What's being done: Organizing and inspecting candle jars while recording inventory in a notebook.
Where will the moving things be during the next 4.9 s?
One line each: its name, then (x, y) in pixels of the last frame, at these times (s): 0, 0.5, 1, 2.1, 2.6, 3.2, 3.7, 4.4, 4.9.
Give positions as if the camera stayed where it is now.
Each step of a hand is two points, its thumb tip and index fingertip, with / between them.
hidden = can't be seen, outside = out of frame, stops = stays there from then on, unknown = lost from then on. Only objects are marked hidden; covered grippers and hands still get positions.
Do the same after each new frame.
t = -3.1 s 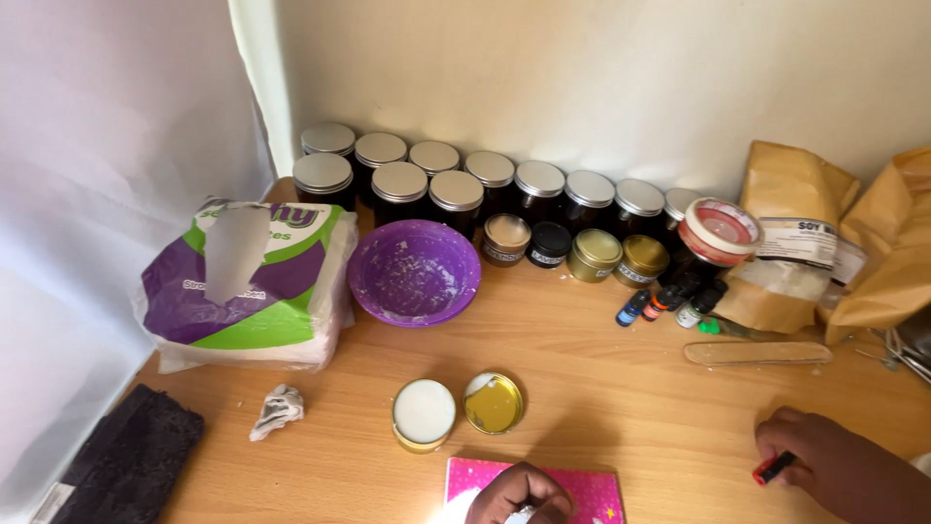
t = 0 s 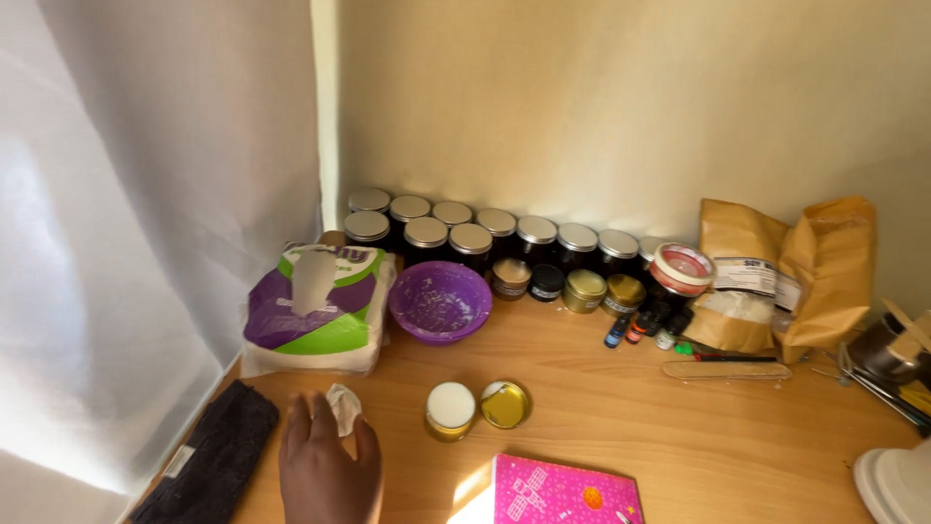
pink-covered lined notebook: (567, 498) (600, 494) (635, 490) (585, 473) (596, 479) (607, 492) stops
black pen: hidden hidden outside (743, 480) (670, 418) (678, 446) stops
left hand: (358, 422)/(309, 394) (494, 430)/(495, 402) outside/(576, 514) (621, 520)/(618, 483) (618, 515)/(630, 495) (599, 511)/(611, 491) (603, 519)/(609, 490) (602, 511)/(612, 492) (604, 509)/(610, 492)

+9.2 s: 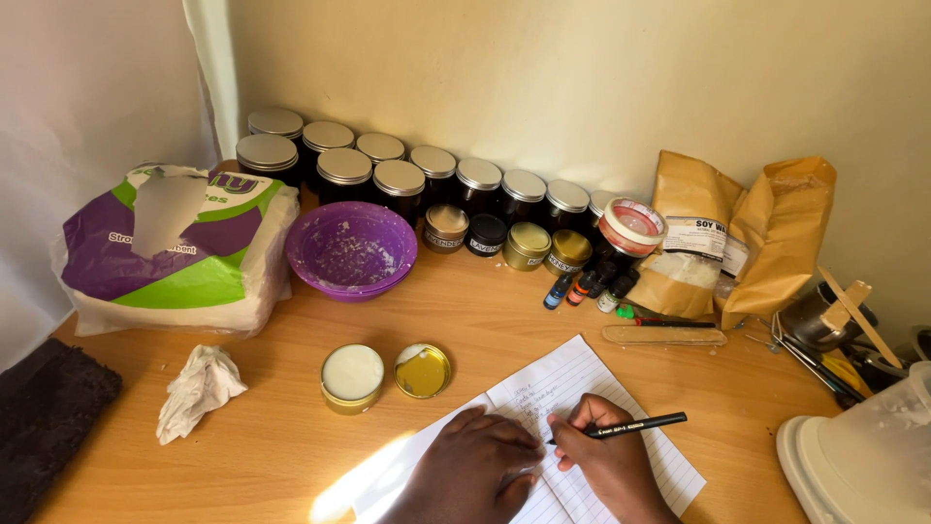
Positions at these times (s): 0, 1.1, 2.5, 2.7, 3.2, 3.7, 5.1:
black pen: (618, 429) (619, 429) (627, 427) (630, 427) (637, 420) (641, 421) (633, 519)
gold candle tin with white wax: (352, 377) (352, 377) (352, 377) (352, 377) (356, 374) (450, 387) (482, 403)
left hand: (528, 483)/(538, 458) (529, 482)/(539, 459) (528, 484)/(541, 460) (529, 485)/(539, 460) (382, 404)/(317, 335) (475, 412)/(431, 349) (497, 421)/(471, 356)
right hand: (548, 418)/(577, 439) (551, 419)/(579, 440) (561, 414)/(586, 437) (563, 411)/(587, 437) (572, 404)/(594, 429) (574, 403)/(597, 423) (555, 450)/(561, 396)

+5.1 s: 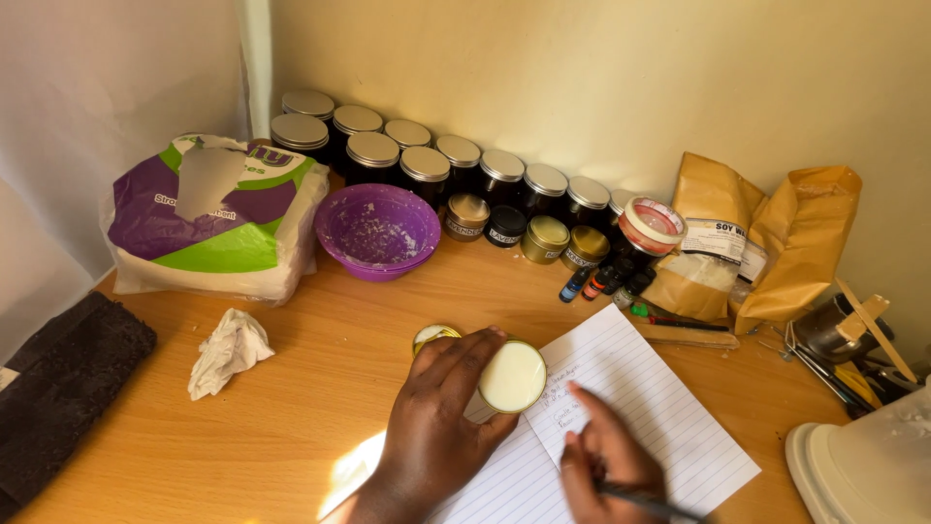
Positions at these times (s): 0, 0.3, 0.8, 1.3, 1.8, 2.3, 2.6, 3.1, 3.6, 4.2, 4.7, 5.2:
black pen: (647, 502) (666, 406) (661, 404) (662, 403) (664, 405) (661, 405) (664, 404) (648, 408) stops
gold candle tin with white wax: (508, 378) (433, 324) (396, 338) (364, 350) stops
gold tin lid: (432, 339) (432, 339) (432, 339) (468, 336) (501, 352) (495, 348) (456, 357) stops
left hand: (519, 399)/(499, 333) (470, 348)/(421, 302) (427, 366)/(377, 304) (479, 373)/(440, 294) (521, 393)/(449, 336) (508, 387)/(450, 333) (464, 385)/(440, 326) (544, 517)/(561, 460) (528, 495)/(559, 460) stops
right hand: (573, 432)/(581, 381) (601, 390)/(600, 381) (601, 391)/(593, 383) (598, 390)/(599, 389) (598, 391)/(601, 391) (595, 393)/(597, 391) (600, 382)/(615, 405) (572, 399)/(599, 415) (573, 397)/(604, 417) (582, 395)/(607, 417) stops

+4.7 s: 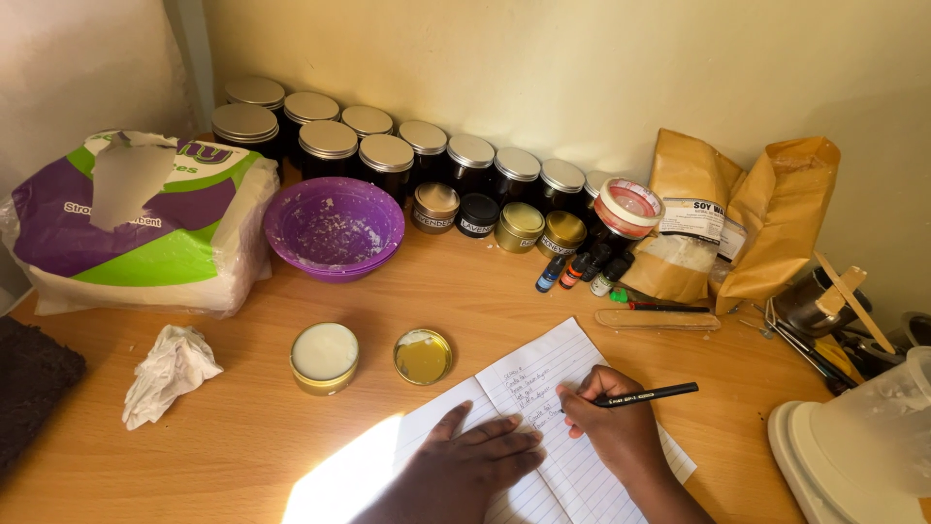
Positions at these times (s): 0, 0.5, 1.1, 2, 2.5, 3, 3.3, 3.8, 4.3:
black pen: (630, 397) (628, 397) (634, 396) (634, 396) (636, 393) (658, 402) (636, 427) (618, 411) (620, 410)
left hand: (506, 494)/(537, 457) (508, 499)/(537, 458) (508, 497)/(538, 458) (508, 500)/(537, 458) (507, 493)/(537, 458) (512, 496)/(546, 473) (509, 492)/(542, 461) (501, 486)/(537, 451) (484, 410)/(477, 373)
right hand: (558, 389)/(588, 411) (559, 387)/(588, 409) (560, 381)/(591, 407) (567, 381)/(593, 408) (569, 381)/(594, 409) (580, 371)/(605, 399) (554, 407)/(574, 413) (544, 393)/(570, 416) (546, 395)/(567, 416)

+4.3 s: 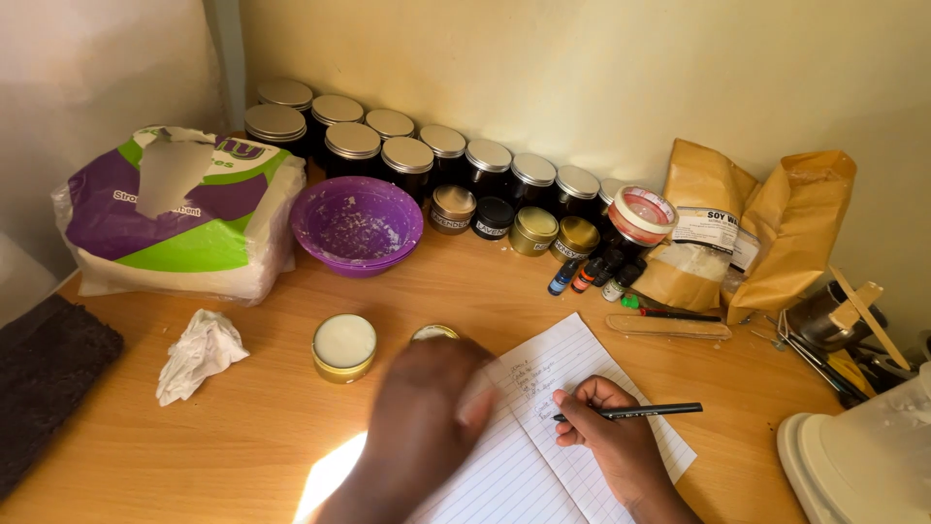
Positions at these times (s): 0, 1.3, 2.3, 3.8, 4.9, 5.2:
left hand: (495, 404)/(490, 368) (526, 516)/(546, 452) stops

